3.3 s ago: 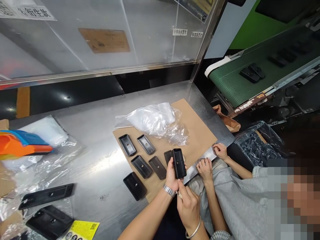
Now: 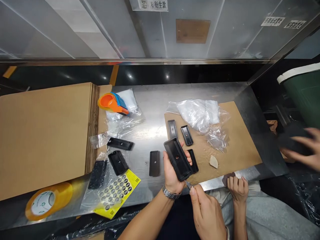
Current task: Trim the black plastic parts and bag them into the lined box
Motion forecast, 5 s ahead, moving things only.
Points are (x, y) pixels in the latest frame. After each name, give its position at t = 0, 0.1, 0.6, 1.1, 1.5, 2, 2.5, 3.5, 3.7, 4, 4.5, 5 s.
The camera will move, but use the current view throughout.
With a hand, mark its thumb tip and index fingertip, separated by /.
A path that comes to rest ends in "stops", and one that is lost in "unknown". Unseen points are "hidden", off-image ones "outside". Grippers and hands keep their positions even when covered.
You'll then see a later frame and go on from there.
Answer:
trimming knife with white handle: (190, 189) (191, 187) (186, 195) (185, 192) (186, 192) (186, 192) (191, 190) (182, 190) (181, 188) (181, 187) (191, 181) (192, 184)
black plastic shell: (178, 159) (177, 159) (177, 160) (177, 160) (178, 159) (179, 160) (172, 159) (166, 162) (166, 162) (167, 160) (174, 158) (180, 161)
left hand: (167, 150)/(183, 143) (167, 151)/(183, 144) (166, 152)/(183, 144) (166, 151)/(184, 144) (167, 150)/(186, 145) (168, 151)/(187, 147) (160, 154)/(176, 144) (150, 165)/(167, 148) (150, 166)/(167, 148) (152, 162)/(169, 147) (164, 151)/(179, 145) (178, 149)/(191, 154)
right hand: (194, 191)/(191, 199) (193, 190)/(190, 199) (186, 192)/(181, 200) (185, 191)/(181, 203) (186, 191)/(182, 202) (186, 191)/(182, 204) (189, 195)/(185, 187) (233, 203)/(225, 183) (194, 204)/(188, 186) (190, 199)/(184, 182) (194, 189)/(190, 173) (195, 185)/(198, 195)

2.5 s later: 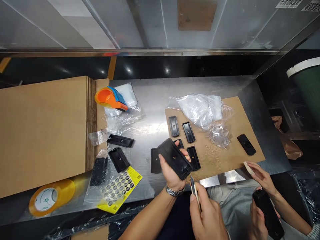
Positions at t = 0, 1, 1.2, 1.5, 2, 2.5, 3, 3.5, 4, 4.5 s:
trimming knife with white handle: (194, 191) (186, 189) (185, 188) (185, 187) (195, 182) (196, 184) (195, 185) (195, 186) (198, 182) (197, 188)
black plastic shell: (175, 159) (169, 164) (169, 163) (170, 162) (177, 157) (184, 161) (185, 163) (187, 164) (186, 162) (181, 159)
left hand: (161, 153)/(178, 143) (151, 166)/(169, 147) (152, 167)/(169, 147) (154, 162)/(172, 146) (166, 150)/(181, 144) (180, 148)/(195, 153) (182, 148)/(197, 155) (184, 149)/(197, 156) (182, 148)/(196, 153) (175, 145)/(191, 146)
right hand: (193, 196)/(189, 186) (239, 203)/(230, 183) (198, 205)/(192, 186) (194, 200)/(188, 183) (198, 190)/(194, 173) (199, 185)/(202, 195) (199, 188)/(202, 197) (199, 187)/(204, 195) (202, 186)/(204, 194) (199, 196)/(199, 181)

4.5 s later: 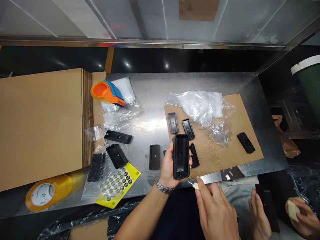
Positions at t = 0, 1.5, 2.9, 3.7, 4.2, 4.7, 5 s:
trimming knife with white handle: (197, 186) (197, 183) (194, 183) (193, 185) (187, 179) (206, 169) (189, 167)
black plastic shell: (181, 157) (181, 157) (175, 159) (175, 160) (170, 165) (164, 177) (160, 173)
left hand: (175, 143)/(191, 144) (175, 145)/(190, 147) (167, 146)/(184, 144) (165, 147)/(182, 145) (165, 154)/(179, 153) (165, 176)/(164, 172) (159, 175)/(157, 165)
right hand: (199, 194)/(198, 179) (201, 189)/(200, 175) (197, 187)/(195, 188) (194, 189)/(196, 188) (183, 177)/(181, 181) (203, 167)/(200, 168) (189, 167)/(186, 167)

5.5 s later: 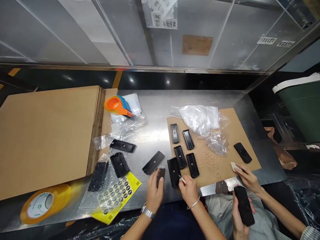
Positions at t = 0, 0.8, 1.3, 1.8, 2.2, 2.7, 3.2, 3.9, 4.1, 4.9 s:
trimming knife with white handle: (183, 181) (204, 186) (216, 191) (218, 189) (211, 185) (195, 192) (193, 195) (191, 197) (191, 197) (194, 194)
black plastic shell: (174, 173) (183, 200) (187, 207) (190, 207) (177, 178) (175, 172) stops
left hand: (163, 178)/(160, 168) (179, 179)/(195, 212) (186, 184)/(199, 226) (189, 183)/(202, 223) (169, 162)/(187, 160) (164, 159)/(181, 154) (161, 158)/(178, 153) (160, 161)/(178, 155) (161, 161)/(178, 155) (165, 157)/(180, 155)
right hand: (183, 180)/(181, 184) (195, 186)/(190, 179) (201, 191)/(200, 193) (204, 189)/(200, 186) (212, 177)/(206, 178) (199, 197)/(199, 205) (200, 209)/(198, 195) (195, 203)/(189, 190) (195, 203)/(188, 192) (197, 199)/(194, 187)

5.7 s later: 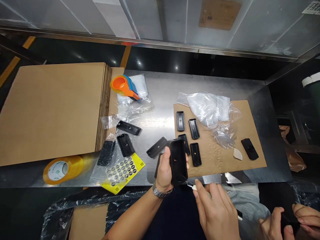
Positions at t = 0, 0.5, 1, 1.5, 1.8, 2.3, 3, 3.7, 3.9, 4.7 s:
trimming knife with white handle: (194, 188) (195, 187) (197, 185) (203, 186) (191, 198) (208, 186) (199, 183) (186, 187) (186, 187) (190, 184)
black plastic shell: (178, 162) (179, 162) (180, 163) (181, 163) (183, 165) (180, 165) (177, 162) (173, 160) (173, 160) (166, 160)
right hand: (198, 194)/(193, 182) (199, 194)/(193, 181) (201, 190)/(198, 179) (198, 190)/(194, 178) (191, 191)/(183, 184) (195, 179)/(194, 190) (190, 184)/(191, 179) (189, 188)/(192, 199) (189, 188)/(192, 199) (191, 187)/(189, 195)

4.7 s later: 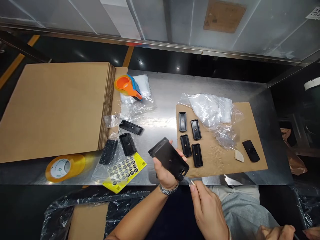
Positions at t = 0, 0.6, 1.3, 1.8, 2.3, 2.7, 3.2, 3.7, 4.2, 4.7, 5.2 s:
trimming knife with white handle: (193, 184) (185, 188) (185, 189) (186, 188) (198, 178) (206, 159) (206, 168) (203, 180) (198, 183) (199, 183) (207, 182)
black plastic shell: (171, 160) (164, 160) (164, 162) (167, 158) (174, 157) (177, 166) (178, 154) (178, 154) (178, 154) (178, 154) hidden
black plastic shell: (197, 155) (197, 155) (197, 155) (197, 155) (197, 155) (197, 155) (196, 160) (183, 156) (187, 160) (189, 161) (186, 158)
left hand: (155, 158)/(172, 143) (145, 163)/(164, 144) (141, 171)/(161, 147) (149, 160)/(167, 143) (163, 149)/(177, 144) (177, 160)/(176, 156) (184, 158)/(187, 152) (178, 146)/(192, 146) (185, 147)/(195, 153) (187, 148)/(196, 154) (182, 146)/(195, 148)
right hand: (194, 187)/(192, 195) (193, 199)/(188, 180) (192, 201)/(186, 182) (195, 200)/(187, 182) (195, 177)/(191, 168) (256, 174)/(244, 174) (258, 186)/(244, 188) (207, 185)/(202, 187) (202, 185)/(206, 195) (203, 186)/(206, 196) (204, 183)/(203, 192)

